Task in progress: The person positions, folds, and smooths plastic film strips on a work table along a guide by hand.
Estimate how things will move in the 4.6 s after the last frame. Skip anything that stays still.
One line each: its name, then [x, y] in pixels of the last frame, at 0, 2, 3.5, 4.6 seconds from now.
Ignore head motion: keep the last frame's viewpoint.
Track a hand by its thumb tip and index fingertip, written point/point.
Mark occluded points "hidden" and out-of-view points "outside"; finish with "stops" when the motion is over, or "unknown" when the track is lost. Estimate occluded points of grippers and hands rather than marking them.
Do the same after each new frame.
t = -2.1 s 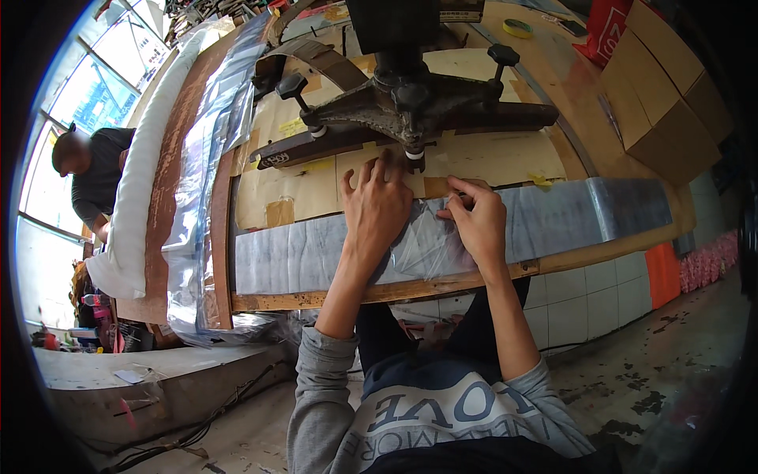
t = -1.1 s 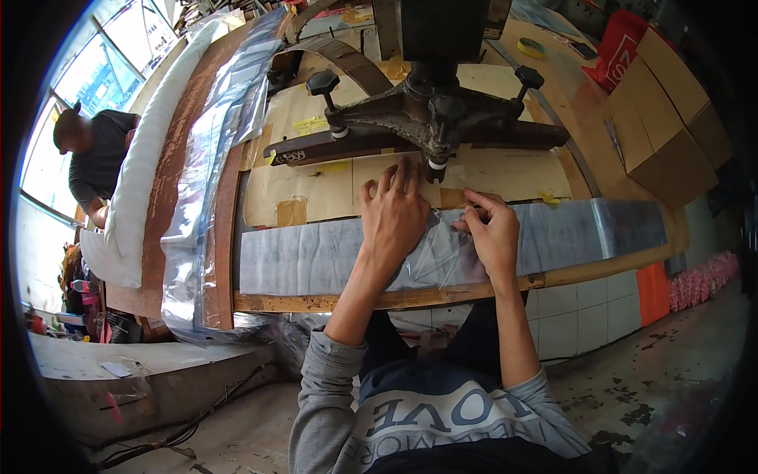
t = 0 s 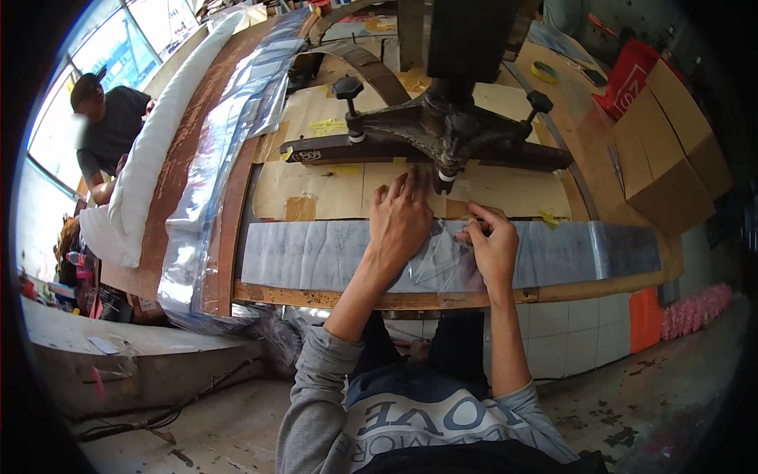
small clear plastic film piece: [444, 258] [447, 262] [481, 270] [474, 277]
right hand: [470, 219]/[468, 205] [471, 230]/[471, 213] [517, 287]/[516, 260] [513, 282]/[512, 259]

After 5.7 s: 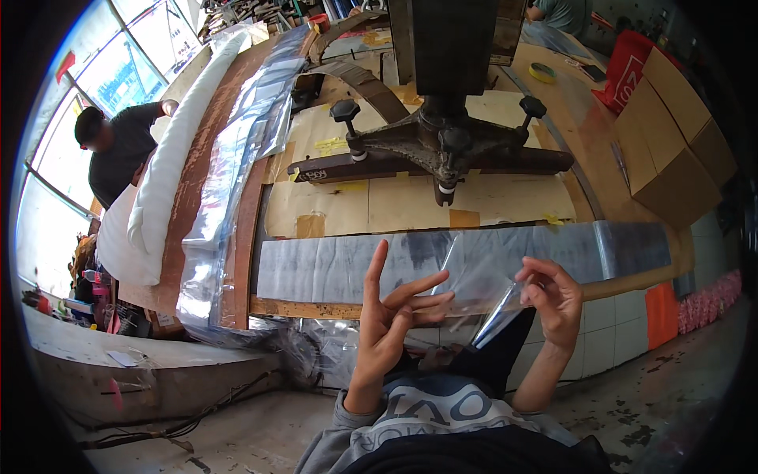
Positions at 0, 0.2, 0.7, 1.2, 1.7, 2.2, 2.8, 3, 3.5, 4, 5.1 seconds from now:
small clear plastic film piece: [483, 288] [556, 318] [473, 285] [438, 273] [441, 275] [442, 273] [441, 277] [442, 276] [445, 277] [458, 277] [458, 277]
left hand: [411, 306]/[375, 244] [393, 292]/[397, 254] [451, 282]/[460, 253] [421, 259]/[426, 229] [424, 260]/[430, 237] [422, 253]/[421, 231] [425, 258]/[424, 239] [425, 250]/[421, 232] [424, 260]/[423, 248] [339, 247]/[340, 236] [342, 250]/[337, 241]
right hand: [526, 284]/[524, 260] [586, 276]/[585, 254] [489, 250]/[486, 229] [447, 248]/[445, 231] [449, 249]/[447, 235] [449, 249]/[452, 231] [449, 248]/[455, 231] [449, 248]/[455, 231] [451, 246]/[459, 231] stops

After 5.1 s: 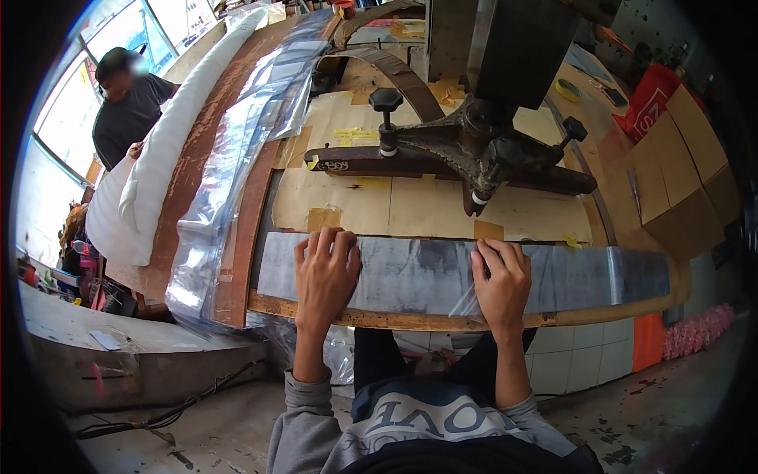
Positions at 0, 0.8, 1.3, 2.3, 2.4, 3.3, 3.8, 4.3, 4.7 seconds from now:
small clear plastic film piece: [474, 289] [471, 290] [458, 301] [537, 334] [538, 338] [493, 307] [480, 287] [467, 274] [460, 272]
left hand: [354, 249]/[350, 240] [296, 265]/[284, 270] [528, 407]/[508, 408] [481, 348]/[493, 296] [486, 337]/[498, 294] [480, 352]/[483, 341] [451, 301]/[443, 259] [445, 280]/[445, 252] [439, 266]/[440, 240]
right hand: [475, 256]/[481, 244] [472, 257]/[479, 244] [479, 326]/[474, 309] [607, 376]/[595, 369] [607, 373]/[595, 365] [518, 273]/[513, 283] [512, 248]/[501, 261] [500, 222]/[494, 234] [497, 213]/[500, 223]

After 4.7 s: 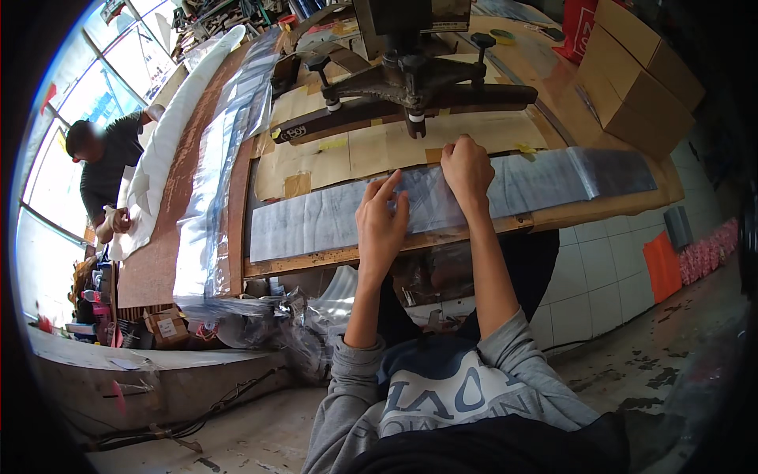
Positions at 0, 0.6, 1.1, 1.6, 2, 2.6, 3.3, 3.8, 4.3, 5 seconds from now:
left hand: [403, 194]/[398, 172] [400, 191]/[395, 170] [399, 191]/[395, 170] [400, 192]/[395, 171] [401, 191]/[396, 171] [403, 194]/[401, 175] [406, 197]/[405, 187] [402, 192]/[401, 180] [402, 191]/[398, 180] [401, 194]/[393, 178]

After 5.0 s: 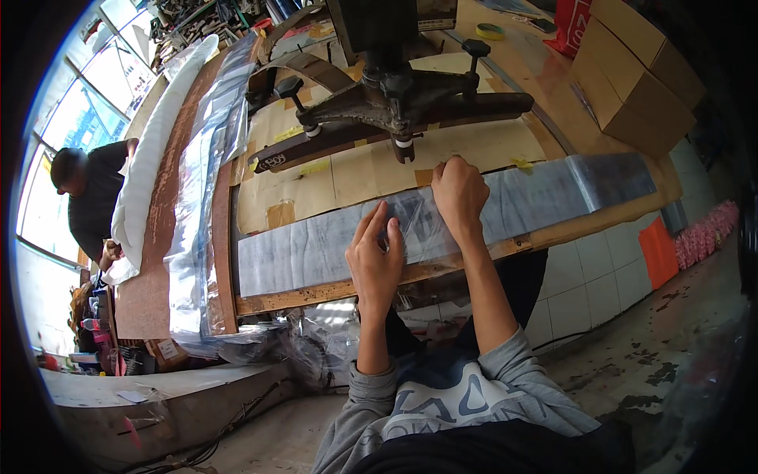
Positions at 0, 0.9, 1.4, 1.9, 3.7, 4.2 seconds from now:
left hand: [392, 221]/[382, 203] [396, 223]/[386, 206] [397, 227]/[391, 210] [414, 257]/[405, 240] [421, 256]/[409, 249] unknown
right hand: [440, 165]/[447, 174] [441, 163]/[448, 172] [441, 166]/[453, 165] [451, 207]/[454, 201] unknown

